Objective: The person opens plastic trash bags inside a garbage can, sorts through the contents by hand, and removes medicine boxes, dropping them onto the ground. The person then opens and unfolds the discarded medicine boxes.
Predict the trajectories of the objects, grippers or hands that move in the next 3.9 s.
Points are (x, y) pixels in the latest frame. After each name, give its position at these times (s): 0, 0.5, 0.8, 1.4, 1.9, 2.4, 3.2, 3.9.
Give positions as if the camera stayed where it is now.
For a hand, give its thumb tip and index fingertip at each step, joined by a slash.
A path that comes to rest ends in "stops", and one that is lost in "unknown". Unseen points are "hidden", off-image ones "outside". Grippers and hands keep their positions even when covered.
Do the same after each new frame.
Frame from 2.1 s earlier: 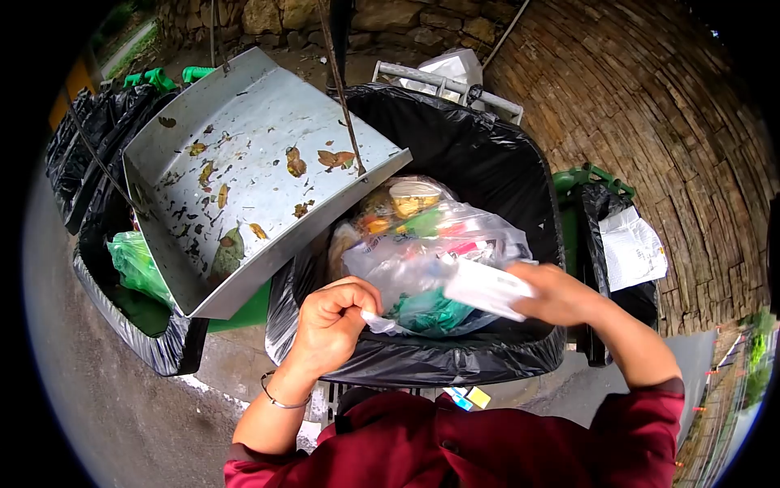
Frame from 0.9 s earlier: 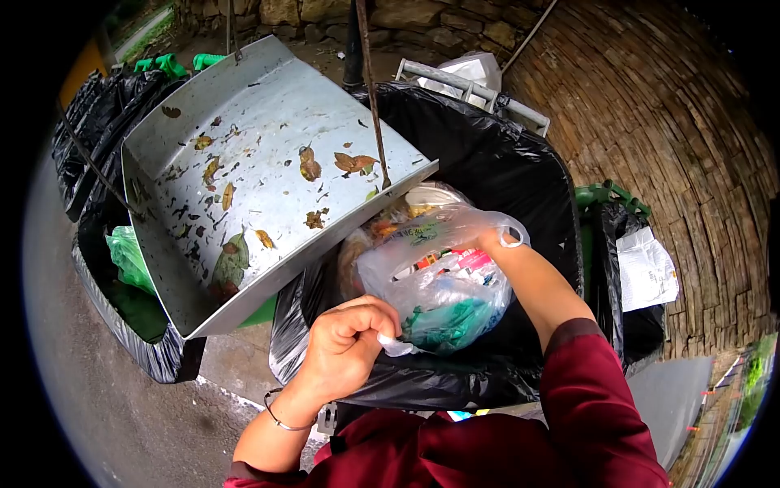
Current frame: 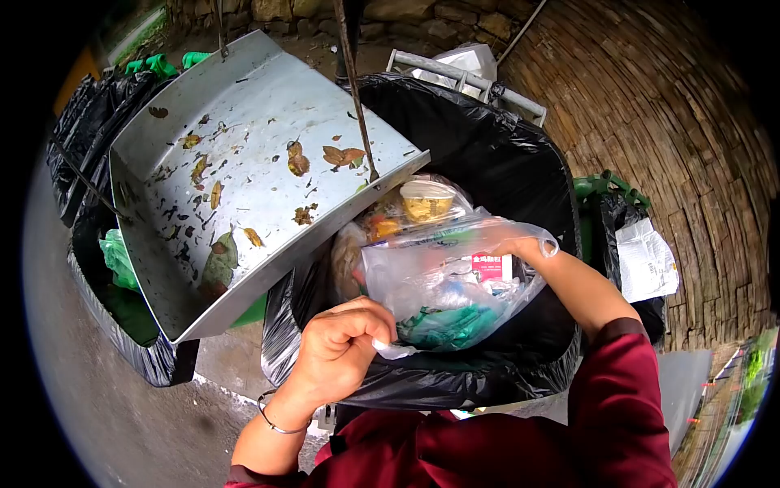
translucent plastic trash bag: (448, 283) (463, 304) (483, 318) (493, 344) (456, 341) (483, 332) (465, 316) (470, 325)
pink and white medicine box: (490, 267) (487, 279) (489, 295) (483, 289) (501, 294) (562, 467) hidden hidden
slim green and white medicine box: (441, 239) (453, 252) (460, 266) (465, 269) (484, 275) (557, 448) (437, 426) (437, 426)
small orange and white medicine box: hidden hidden hidden hidden (433, 284) (433, 284) (463, 284) (558, 353)
left hand: (373, 337)/(381, 347) (376, 337)/(381, 347) (370, 336)/(382, 344) (372, 323)/(384, 331) (380, 349)/(384, 347) (364, 374)/(378, 374) (367, 366)/(373, 370) (364, 366)/(376, 373)
right hand: (476, 251)/(463, 238) (474, 269)/(471, 255) (484, 287)/(474, 264) (471, 283)/(467, 267) (504, 289)/(494, 266) (595, 449)/(598, 409) (476, 294)/(470, 267) (581, 363)/(579, 335)

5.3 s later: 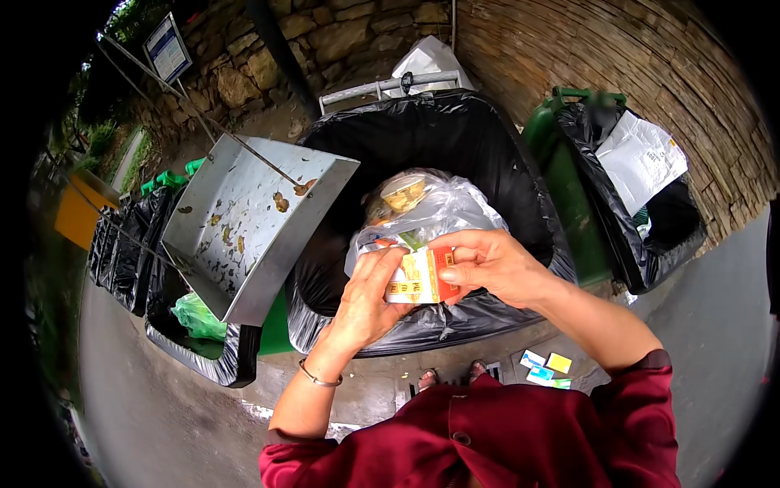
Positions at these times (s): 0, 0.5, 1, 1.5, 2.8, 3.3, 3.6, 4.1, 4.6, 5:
translucent plastic trash bag: (439, 232) (439, 232) (439, 232) (439, 232) (439, 232) (439, 232) (439, 232) (439, 232) (426, 250) (409, 243)
small orange and white medicine box: (423, 276) (428, 274) (408, 256) (404, 225) (421, 175) (416, 164) (412, 149) (457, 213) hidden hidden
left hand: (411, 301)/(405, 251) (402, 297)/(409, 250) (394, 280)/(393, 234) (391, 250)/(388, 205) (408, 200)/(421, 153) (401, 183)/(414, 140) (381, 155)/(404, 119) (427, 243)/(444, 183) (357, 300)/(352, 277) (324, 280)/(316, 278)
right hand: (443, 271)/(426, 252) (450, 274)/(433, 259) (460, 251)/(436, 232) (454, 253)/(448, 240) (454, 182)/(462, 180) (473, 179)/(485, 175) (481, 171)/(495, 160) (490, 224)/(491, 186) (483, 269)/(474, 253) (399, 272)/(391, 264)

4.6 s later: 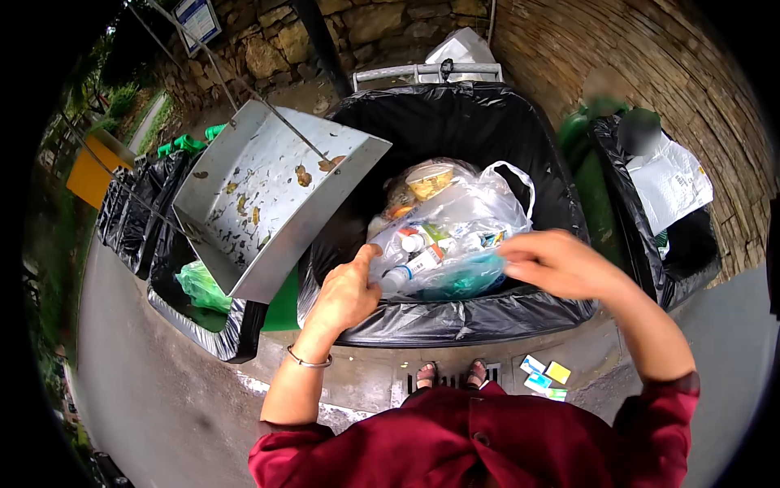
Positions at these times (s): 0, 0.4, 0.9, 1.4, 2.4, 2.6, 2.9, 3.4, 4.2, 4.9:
translucent plastic trash bag: (451, 244) (440, 238) (431, 242) (459, 255) stops
large white medicine box with orange stripe: (425, 260) (426, 255) (427, 249) (451, 215) (434, 217) (434, 216) (432, 216) (440, 223) (446, 230) (444, 231)
left hand: (374, 287)/(372, 263) (342, 263)/(334, 261) (345, 260)/(341, 258) (399, 271)/(384, 215) (421, 233)/(423, 195) (421, 231)/(421, 194) (419, 231)/(424, 198) (420, 234)/(442, 213) (427, 243)/(443, 212) (426, 240)/(437, 206)
right hand: (514, 273)/(505, 254) (418, 262)/(410, 253) (450, 262)/(434, 230) (470, 204)/(470, 187) (467, 198)/(451, 183) (467, 199)/(449, 182) (467, 202)/(452, 185) (482, 224)/(458, 205) (479, 224)/(466, 210) (467, 228)/(461, 212)

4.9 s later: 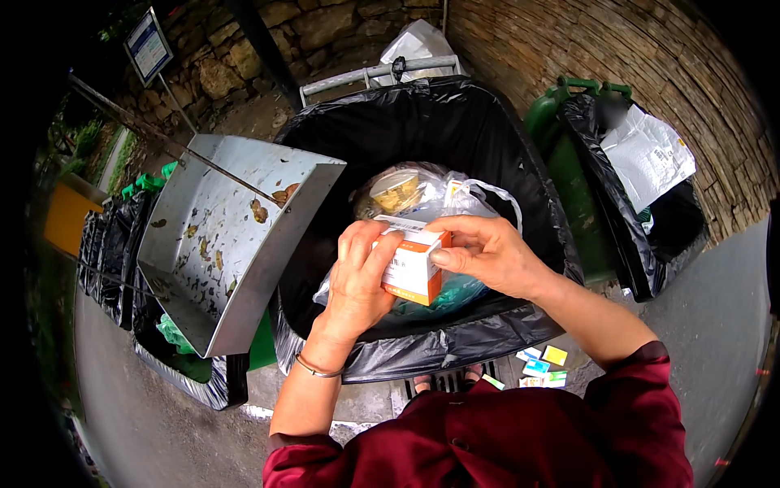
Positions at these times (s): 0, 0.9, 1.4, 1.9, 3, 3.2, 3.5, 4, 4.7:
large white medicine box with orange stripe: (412, 260) (410, 250) (420, 238) (405, 251) (390, 186) (402, 157) (399, 133) (389, 129) (386, 175)
left hand: (395, 270)/(400, 235) (397, 266)/(382, 227) (425, 303)/(357, 204) (410, 284)/(369, 218) (387, 227)/(349, 150) (381, 175)/(400, 119) (412, 147)/(439, 115) (428, 148)/(437, 122) (414, 177)/(430, 142)
right hand: (436, 258)/(428, 237) (457, 256)/(432, 236) (467, 258)/(447, 225) (428, 267)/(414, 212) (502, 196)/(484, 179) (503, 198)/(484, 184) (506, 199)/(488, 187) (507, 203)/(488, 193) (508, 204)/(490, 196)

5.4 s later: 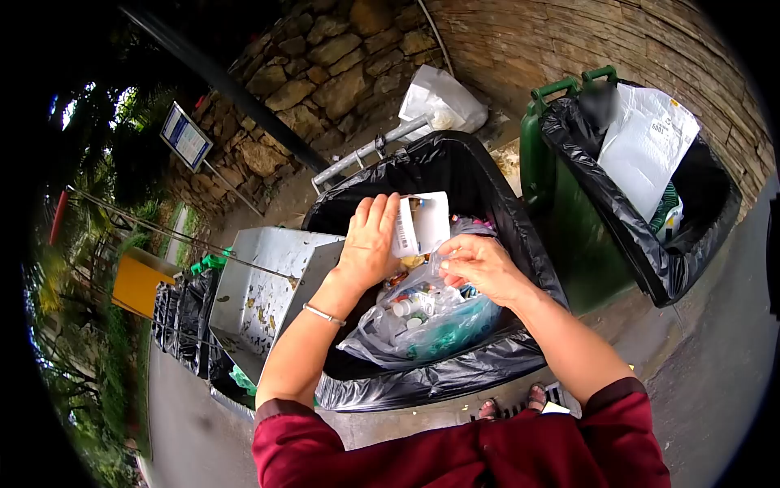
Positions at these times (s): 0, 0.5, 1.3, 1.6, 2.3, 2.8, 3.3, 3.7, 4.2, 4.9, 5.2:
large white medicine box with orange stripe: (412, 224) (393, 237) (387, 246) (388, 248) (402, 244) (379, 248) (607, 291) (580, 398) stops
brown vials with blue caps: hidden (406, 236) (432, 201) hidden hidden hidden hidden hidden hidden hidden hidden
brown vial with blue cap: hidden (415, 254) (385, 260) (394, 243) (421, 196) hidden hidden hidden hidden hidden hidden
white plastic pill bottle: hidden hidden hidden hidden hidden hidden hidden hidden hidden (449, 196) (469, 215)
left hand: (391, 253)/(395, 195) (391, 267)/(374, 218) (365, 275)/(337, 233) (367, 276)/(338, 239) (375, 278)/(331, 245) (383, 295)/(338, 247) (395, 345)/(381, 293) (366, 334)/(375, 317) (335, 296)/(337, 292) (333, 303)/(331, 286) (325, 299)/(323, 284)
right hand: (442, 265)/(440, 258) (437, 260)/(436, 243) (438, 193)/(440, 180) (398, 259)/(403, 256) (438, 197)/(439, 189) (382, 276)/(406, 247) (636, 338)/(634, 288) (489, 336)/(473, 301) (404, 308)/(392, 305) (402, 318)/(401, 313) (389, 306)/(388, 297)

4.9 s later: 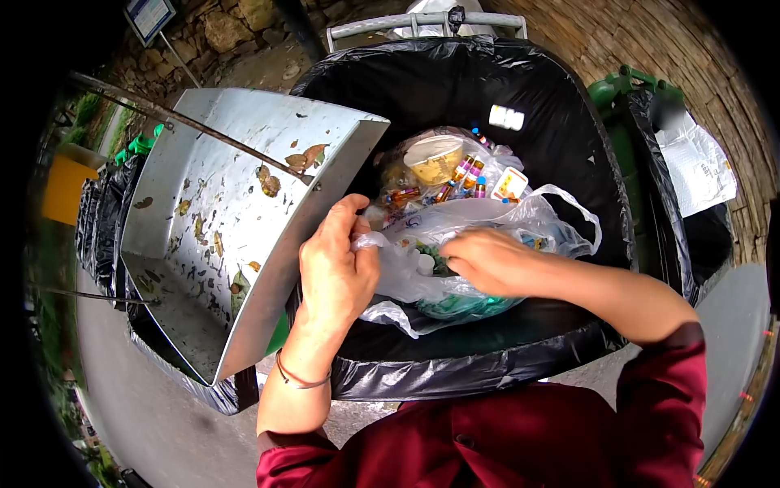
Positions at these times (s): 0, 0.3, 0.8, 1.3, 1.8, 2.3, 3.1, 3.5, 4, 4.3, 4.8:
translucent plastic trash bag: (463, 262) (464, 252) (466, 262) (476, 282) stops
white plastic pill bottle: (506, 117) (502, 144) stops
small orange and white medicine box: hidden hidden (465, 255) (532, 246) (559, 268) (517, 300) (494, 288) (515, 270) (522, 252) (524, 254) (505, 174)
left hand: (358, 231)/(362, 201) (349, 224)/(357, 197) (361, 234)/(369, 205) (417, 389)/(462, 286) (521, 341)/(528, 231) (501, 330)/(492, 273) (469, 305)/(475, 254) (474, 285)/(488, 240) (489, 273)/(514, 223) (489, 273)/(522, 221) (458, 188)/(485, 146)
right hand: (456, 268)/(448, 258) (392, 232)/(388, 218) (482, 264)/(467, 224) (546, 273)/(559, 206) (564, 296)/(578, 237) (574, 330)/(550, 265) (551, 272)/(528, 252) (579, 286)/(579, 268) (553, 264)/(545, 249) (548, 246)/(543, 234) (540, 177)/(536, 169)

